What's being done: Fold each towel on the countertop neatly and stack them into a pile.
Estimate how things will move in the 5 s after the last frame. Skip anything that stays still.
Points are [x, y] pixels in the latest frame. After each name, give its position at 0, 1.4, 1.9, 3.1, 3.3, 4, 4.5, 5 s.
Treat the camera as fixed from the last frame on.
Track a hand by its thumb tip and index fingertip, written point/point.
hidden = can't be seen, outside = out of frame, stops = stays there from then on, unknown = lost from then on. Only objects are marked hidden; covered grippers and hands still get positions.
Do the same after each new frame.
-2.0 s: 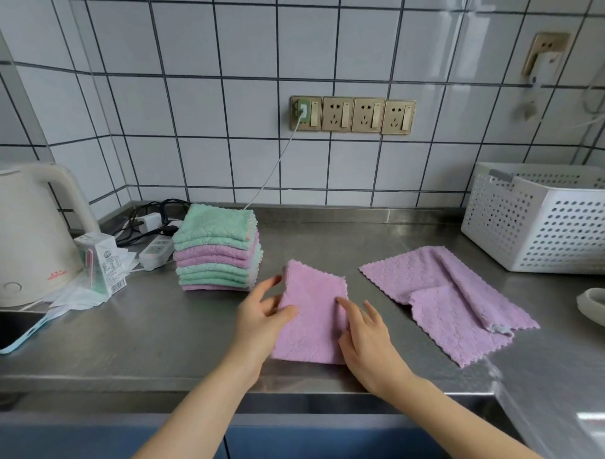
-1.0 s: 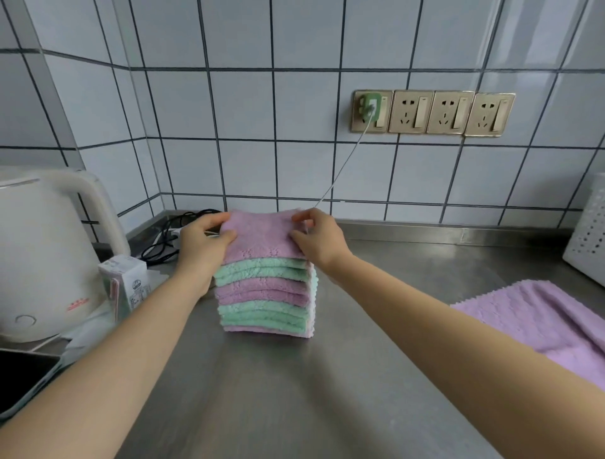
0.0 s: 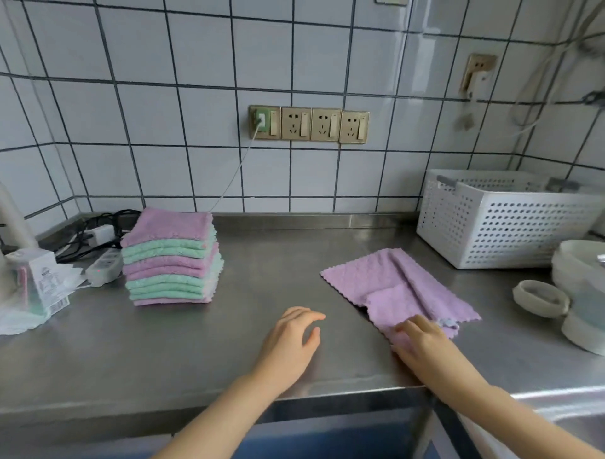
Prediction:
pink towel with grey underside: [401, 292] [307, 363] [287, 313] [301, 342] [303, 327] [304, 328] [305, 320] [302, 319]
left hand: [315, 326]/[324, 315] [244, 290]/[242, 292] [288, 317]/[284, 286] [203, 347]/[217, 334] [230, 303]/[231, 311] [230, 292]/[225, 296] [287, 370]/[281, 331] [256, 365]/[246, 335]
right hand: [394, 344]/[396, 342] [374, 276]/[373, 276] [324, 328]/[315, 310] [390, 317]/[389, 332] [370, 293]/[376, 307] [369, 287]/[374, 303] [345, 358]/[328, 341] [378, 345]/[379, 347]

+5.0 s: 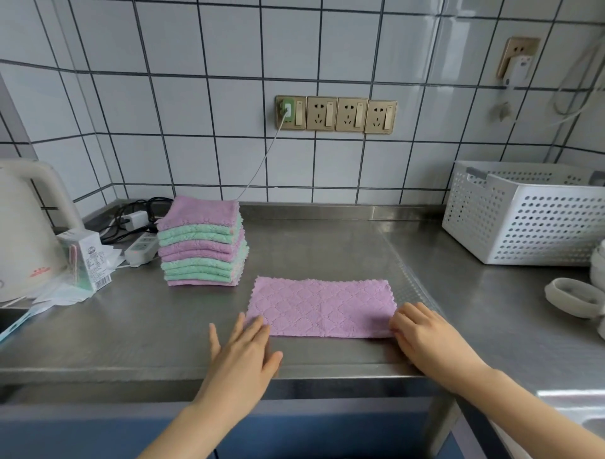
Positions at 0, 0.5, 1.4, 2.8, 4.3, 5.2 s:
pink towel with grey underside: [321, 308] [309, 325] [281, 310] [280, 308] [211, 220] [205, 229]
left hand: [280, 345]/[270, 317] [330, 365]/[344, 338] [258, 305]/[236, 324] [258, 309]/[245, 287] [193, 215]/[187, 200] [174, 214]/[169, 200]
right hand: [399, 334]/[399, 336] [364, 363]/[355, 362] [303, 296]/[308, 310] [296, 311]/[306, 282] [242, 216]/[232, 208] [239, 218]/[242, 210]

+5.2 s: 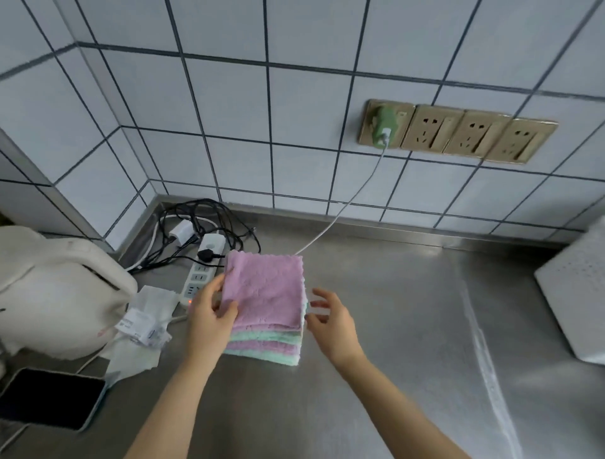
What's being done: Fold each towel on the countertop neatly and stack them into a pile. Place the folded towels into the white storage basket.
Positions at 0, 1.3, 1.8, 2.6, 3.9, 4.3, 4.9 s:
pink towel with grey underside: [265, 289] hidden hidden [270, 287] [270, 287] [268, 289] [276, 312]
stack of green and pink towels: [265, 339] [265, 339] [265, 339] [265, 339] [265, 339] [266, 342] [269, 356]
white perforated storage basket: [579, 293] outside outside [561, 309] [494, 315] stops
left hand: [235, 303]/[228, 277] outside outside [505, 258]/[499, 259] [243, 268]/[242, 259] [248, 266]/[236, 274] [256, 288]/[243, 285]
right hand: [310, 313]/[311, 291] outside outside outside [314, 265]/[320, 258] [289, 280]/[299, 301] [287, 315]/[306, 318]

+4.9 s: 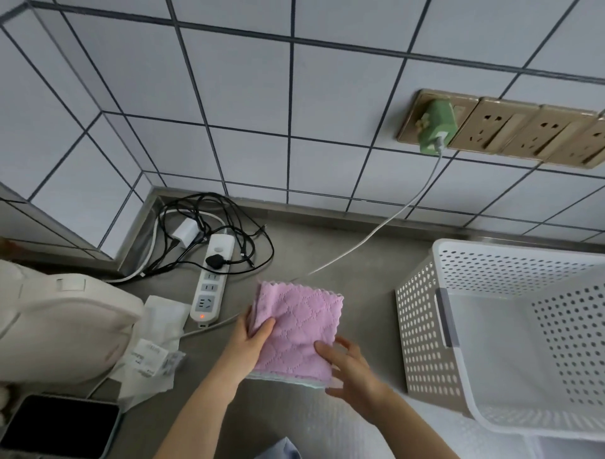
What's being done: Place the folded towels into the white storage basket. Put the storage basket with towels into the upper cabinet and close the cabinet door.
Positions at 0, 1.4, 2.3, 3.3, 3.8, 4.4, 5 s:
pink towel with grey underside: [296, 330] [563, 305] [480, 317] [467, 310] [514, 318] [485, 337] outside
stack of green and pink towels: [290, 377] [541, 386] [473, 354] [470, 352] [517, 365] [491, 389] outside
white perforated storage basket: [515, 341] [515, 341] [515, 341] [515, 341] [515, 337] [524, 353] outside
left hand: [277, 315]/[259, 302] [566, 310]/[523, 291] [467, 329]/[450, 271] [469, 331]/[489, 278] [458, 326]/[444, 291] [433, 354]/[432, 340] outside
right hand: [313, 346]/[329, 337] outside/[588, 327] [505, 343]/[506, 340] [563, 317]/[543, 299] outside outside [512, 405]/[489, 369]

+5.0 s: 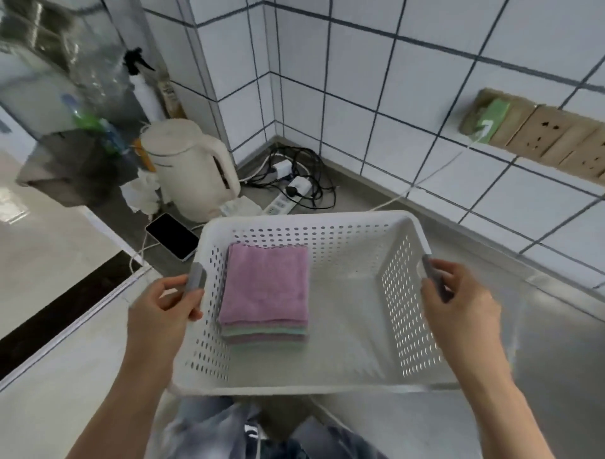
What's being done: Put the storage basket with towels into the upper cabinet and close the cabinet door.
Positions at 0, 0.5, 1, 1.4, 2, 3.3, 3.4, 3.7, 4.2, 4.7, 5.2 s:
pink towel with grey underside: [267, 283] [26, 299] outside outside outside hidden hidden hidden hidden hidden hidden
stack of green and pink towels: [265, 331] [33, 342] outside outside outside hidden hidden hidden hidden hidden hidden
white perforated storage basket: [314, 305] [16, 299] outside outside outside hidden hidden hidden hidden hidden hidden
left hand: [202, 289]/[197, 280] outside outside outside outside unknown
right hand: [429, 283]/[426, 261] [159, 243]/[158, 229] outside outside outside unknown

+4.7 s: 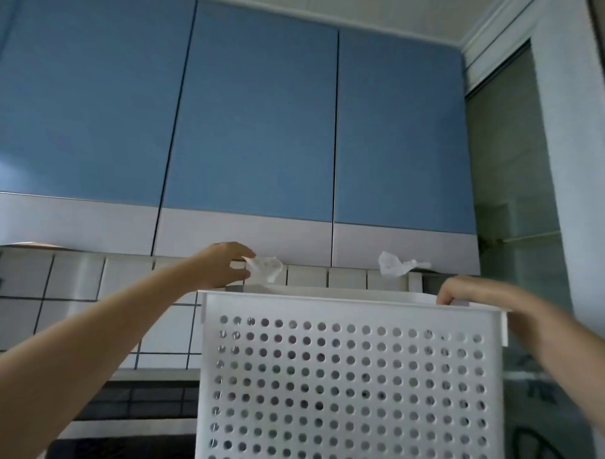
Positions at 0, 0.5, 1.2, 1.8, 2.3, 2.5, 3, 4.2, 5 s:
white perforated storage basket: [350, 374] [363, 378] [329, 385] [279, 380] [267, 401] [271, 386] [276, 223] [248, 233] [228, 220]
blue cabinet door: [253, 137] [255, 132] [193, 114] [89, 75] [53, 52] stops
left hand: [248, 271]/[253, 253] [250, 273]/[255, 250] [179, 252]/[157, 247] [102, 248]/[84, 231] [13, 340]/[59, 303] [142, 439]/[63, 324] [195, 197]/[77, 98] [166, 222]/[131, 178] [274, 239]/[210, 174]
right hand: [443, 314]/[444, 317] [458, 309]/[456, 308] [422, 300]/[425, 301] [370, 295]/[374, 294] [364, 283]/[367, 287] [362, 269]/[367, 274] [403, 157]/[408, 164] [375, 162]/[365, 178] [309, 194]/[316, 186]

